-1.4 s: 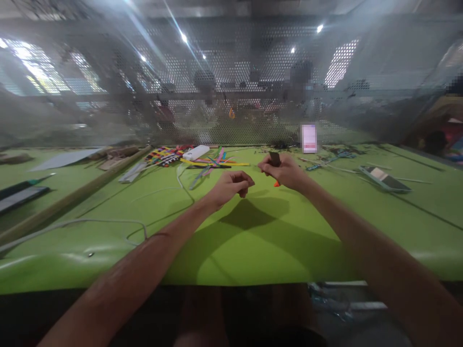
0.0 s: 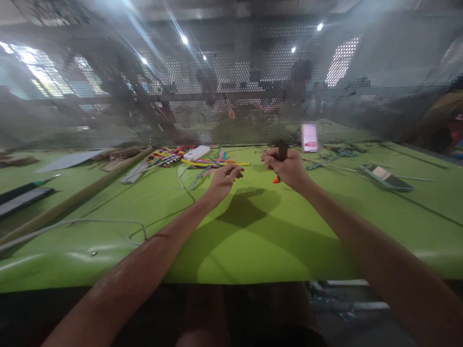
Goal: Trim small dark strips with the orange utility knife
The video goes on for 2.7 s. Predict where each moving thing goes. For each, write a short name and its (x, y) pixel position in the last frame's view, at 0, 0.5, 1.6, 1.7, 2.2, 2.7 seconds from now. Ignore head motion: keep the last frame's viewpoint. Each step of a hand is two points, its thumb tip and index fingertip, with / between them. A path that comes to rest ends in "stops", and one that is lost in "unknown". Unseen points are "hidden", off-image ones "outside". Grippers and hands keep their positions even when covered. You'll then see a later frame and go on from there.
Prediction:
orange utility knife: (278, 175) (269, 171) (260, 184) (260, 185) (258, 187) (257, 182)
small dark strip: (233, 173) (254, 194) (253, 196) (252, 195) (247, 191) (247, 188)
left hand: (241, 168)/(242, 172) (255, 194)/(249, 198) (251, 200)/(249, 203) (250, 201)/(250, 202) (249, 199)/(252, 195) (248, 199)/(249, 199)
right hand: (261, 153)/(265, 161) (251, 167)/(252, 175) (241, 182)/(243, 187) (240, 183)/(242, 188) (239, 186)/(242, 191) (242, 182)/(245, 187)

